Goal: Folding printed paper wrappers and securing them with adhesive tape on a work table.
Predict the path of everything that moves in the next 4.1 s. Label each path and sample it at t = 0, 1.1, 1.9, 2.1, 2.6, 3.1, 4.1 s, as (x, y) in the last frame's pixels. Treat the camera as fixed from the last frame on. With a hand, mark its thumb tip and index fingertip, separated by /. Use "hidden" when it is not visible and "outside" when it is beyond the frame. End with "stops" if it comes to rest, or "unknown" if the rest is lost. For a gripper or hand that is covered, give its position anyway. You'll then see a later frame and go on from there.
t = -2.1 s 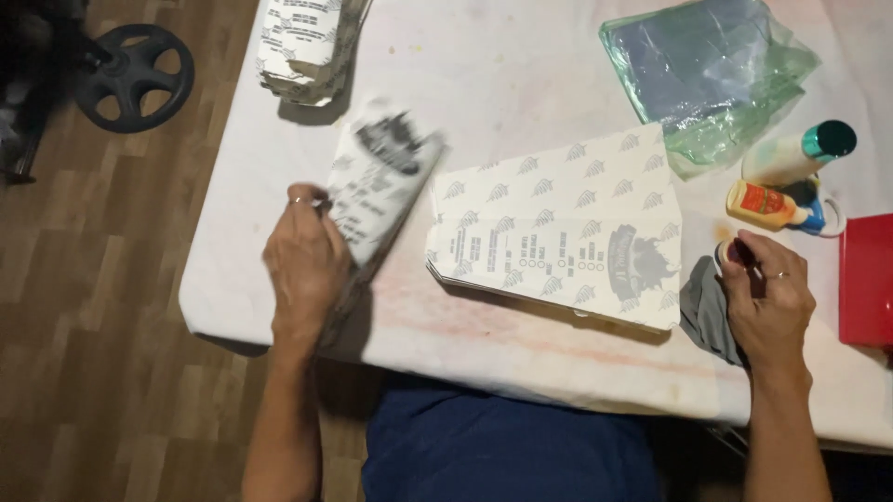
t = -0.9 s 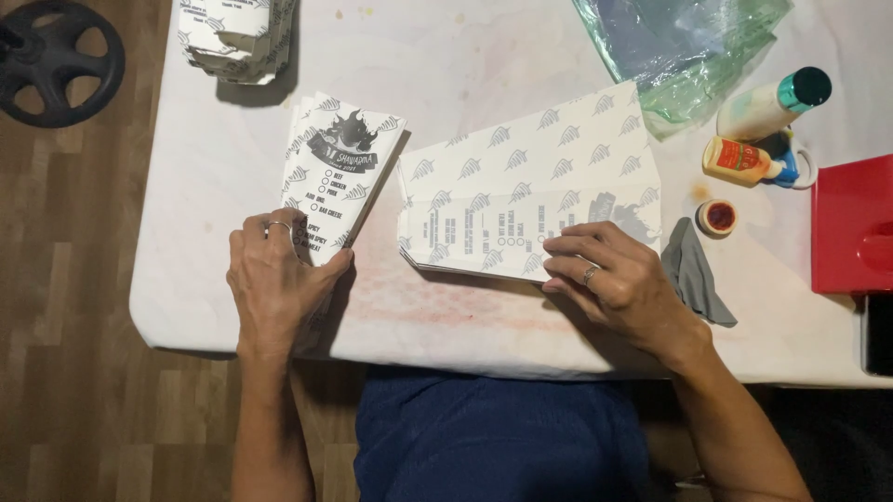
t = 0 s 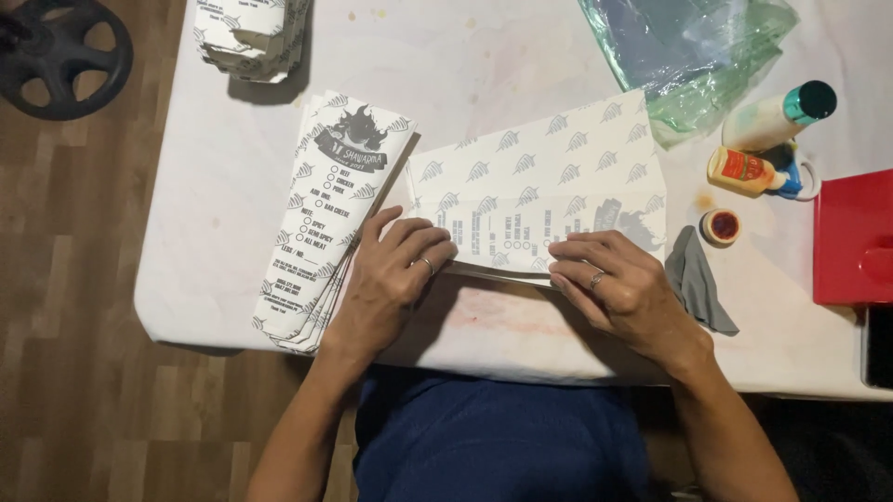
left hand: (453, 254)/(452, 250) (441, 248)/(430, 251) (438, 241)/(421, 246) (438, 237)/(417, 224) (430, 241)/(418, 237) (427, 239)/(412, 247) (457, 272)/(468, 251)
right hand: (554, 273)/(550, 271) (507, 259)/(513, 263) (507, 253)/(513, 251) (508, 255)/(513, 251) (507, 255)/(514, 252) (508, 252)/(514, 249) (550, 263)/(560, 262)

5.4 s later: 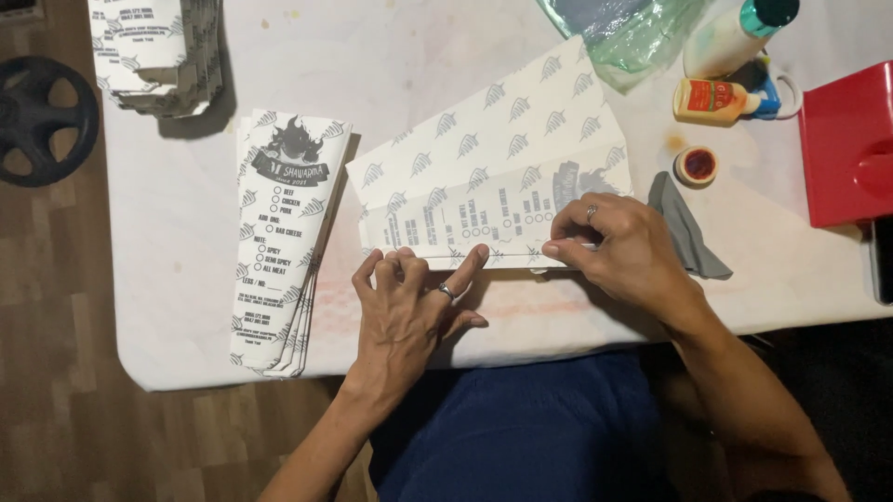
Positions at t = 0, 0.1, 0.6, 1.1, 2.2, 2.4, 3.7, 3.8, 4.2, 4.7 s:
printed paper wrapper: (500, 174) (499, 176) (499, 179) (497, 175) (493, 172) (487, 177) (482, 188) (482, 187) (486, 189) (489, 183)
small tape roll with red center: (696, 166) (696, 166) (696, 166) (512, 257) (474, 252) (500, 251) (475, 258) (428, 258) (393, 267) (353, 277)
left hand: (485, 322)/(480, 251) (483, 318)/(480, 252) (485, 316)/(482, 253) (484, 310)/(480, 253) (487, 305)/(466, 244) (483, 300)/(431, 239) (495, 266)/(470, 250) (438, 261)/(433, 248) (405, 257)/(383, 241) (367, 280)/(342, 261)
right hand: (548, 248)/(556, 238) (553, 245)/(566, 238) (682, 212)/(705, 200) (504, 286)/(502, 262) (463, 265)/(462, 251) (491, 267)/(485, 232) (496, 271)/(495, 262) (499, 269)/(497, 263) (499, 270)/(495, 255) (501, 259)/(501, 257)

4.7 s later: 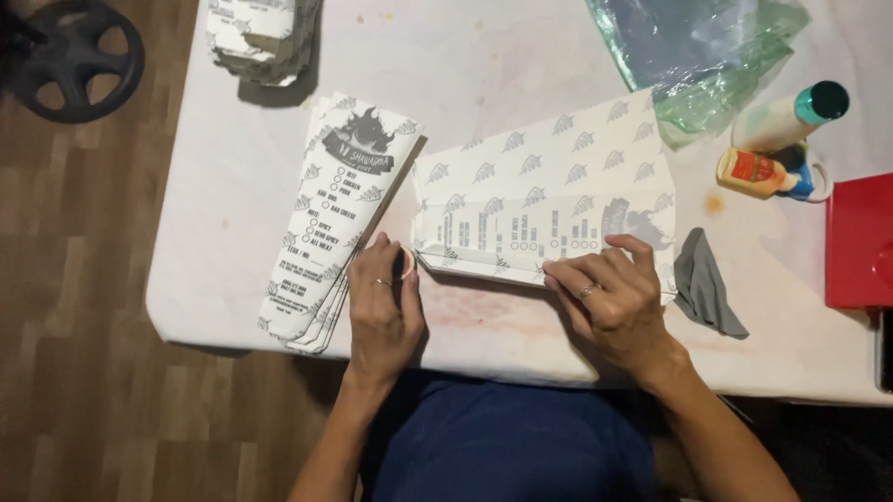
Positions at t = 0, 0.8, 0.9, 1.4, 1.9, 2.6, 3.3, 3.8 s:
printed paper wrapper: (550, 198) (545, 187) (548, 187) (547, 193) (546, 229) stops
left hand: (415, 266)/(397, 242) (521, 298)/(521, 263) (536, 299)/(527, 247) (540, 291)/(521, 247) (541, 290)/(521, 246) (477, 234)/(483, 228) (476, 236)/(485, 233) (494, 252)/(494, 252)
right hand: (546, 271)/(547, 269) (544, 250)/(548, 254) (543, 248)/(547, 252) (539, 115)/(541, 115) (532, 253)/(537, 251) (539, 249)/(538, 250) (606, 260)/(609, 263) (608, 268)/(610, 260)

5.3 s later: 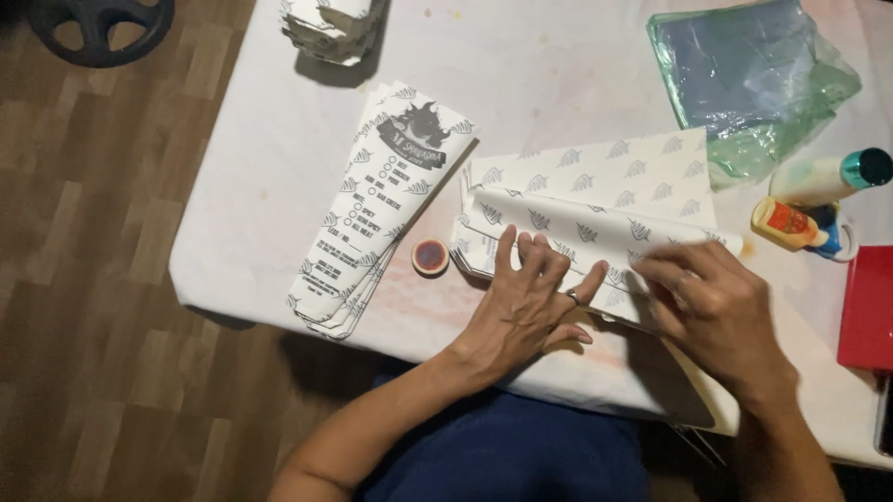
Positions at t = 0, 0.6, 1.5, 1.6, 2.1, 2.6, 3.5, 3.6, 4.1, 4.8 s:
printed paper wrapper: (589, 254) (578, 257) (589, 255) (591, 254) (584, 253) (595, 263) (615, 257) (619, 259) (608, 262) (404, 183)
small tape roll with red center: (430, 257) (541, 250) (716, 241) (689, 238) hidden hidden (764, 274) stops
left hand: (589, 338)/(605, 264) (558, 310)/(556, 294) (576, 331)/(607, 265) (577, 326)/(607, 265) (576, 329)/(604, 268) (587, 334)/(596, 283) (551, 263)/(585, 251) (550, 265)/(585, 253) (550, 285)/(568, 264) (348, 190)/(359, 162)
right hand: (639, 282)/(639, 265) (527, 237)/(512, 214) (712, 253)/(712, 235) (687, 258)/(688, 231) (586, 218)/(577, 210) (498, 223)/(488, 213) (760, 277)/(779, 265) (767, 289)/(773, 282) (686, 329)/(687, 326) (698, 307)/(706, 292)

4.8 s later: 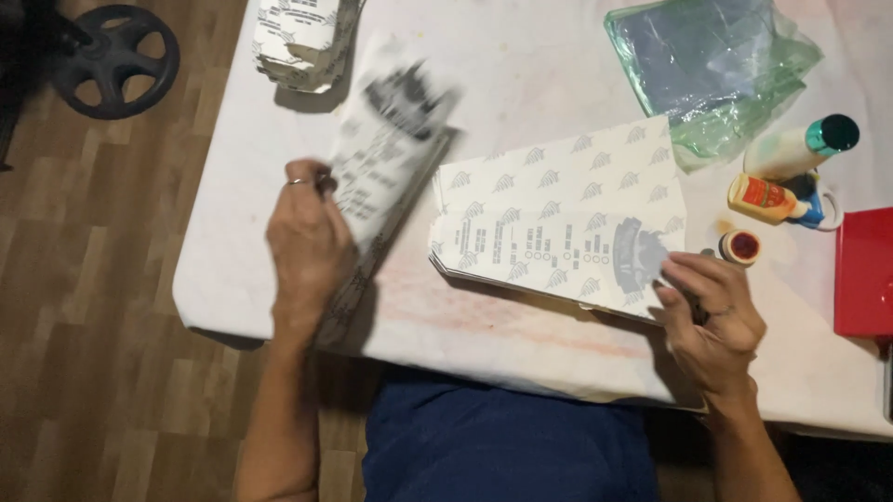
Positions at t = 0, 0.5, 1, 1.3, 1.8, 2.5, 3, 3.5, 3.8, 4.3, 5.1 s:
printed paper wrapper: (366, 188) (361, 212) (359, 212) stops
left hand: (319, 200)/(326, 173) (383, 249)/(336, 222) (381, 251)/(336, 219) (386, 252)/(335, 218) (483, 273)/(486, 260) (482, 272)/(481, 257) (484, 271)/(480, 257) (483, 273)/(479, 261) (487, 261)/(481, 260) (463, 262)/(458, 259) (461, 247)/(441, 253)
right hand: (664, 282)/(671, 266) (587, 297)/(591, 280) (584, 294)/(589, 283) (585, 296)/(587, 284) (586, 295)/(586, 283) (584, 297)/(584, 284) (583, 297)/(584, 284) (586, 282)/(590, 286) (552, 287)/(558, 284) (522, 277)/(526, 282) (529, 261)/(535, 260)

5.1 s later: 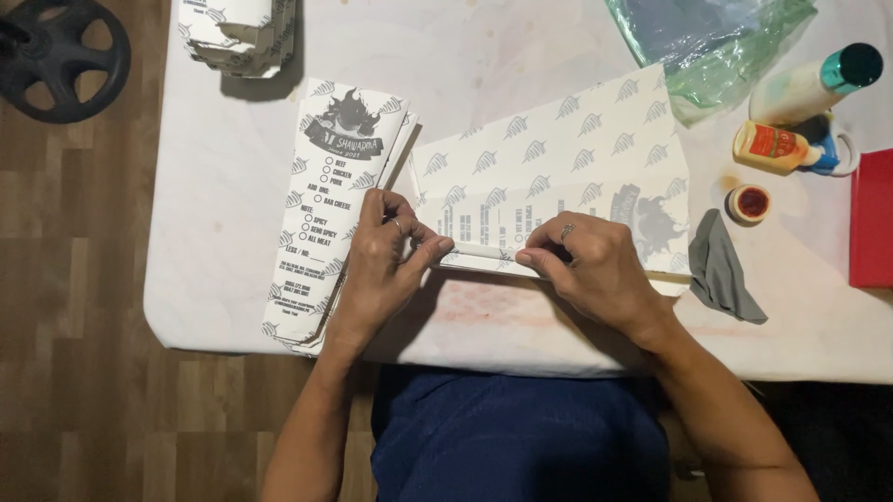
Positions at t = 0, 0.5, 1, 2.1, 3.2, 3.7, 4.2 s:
small tape roll with red center: (748, 204) (748, 204) (748, 204) (748, 204) (561, 266) (582, 271) (602, 270)
left hand: (448, 239)/(427, 247) (436, 232)/(419, 238) (467, 273)/(479, 250) (517, 329)/(532, 257) (514, 321)/(529, 258) (518, 322)/(526, 258) (524, 317)/(529, 253)
right hand: (523, 247)/(529, 245) (524, 249)/(531, 245) (560, 257)/(567, 256) (603, 258)/(622, 262) (559, 292)/(551, 263) (571, 294)/(572, 274) (594, 289)/(596, 269)

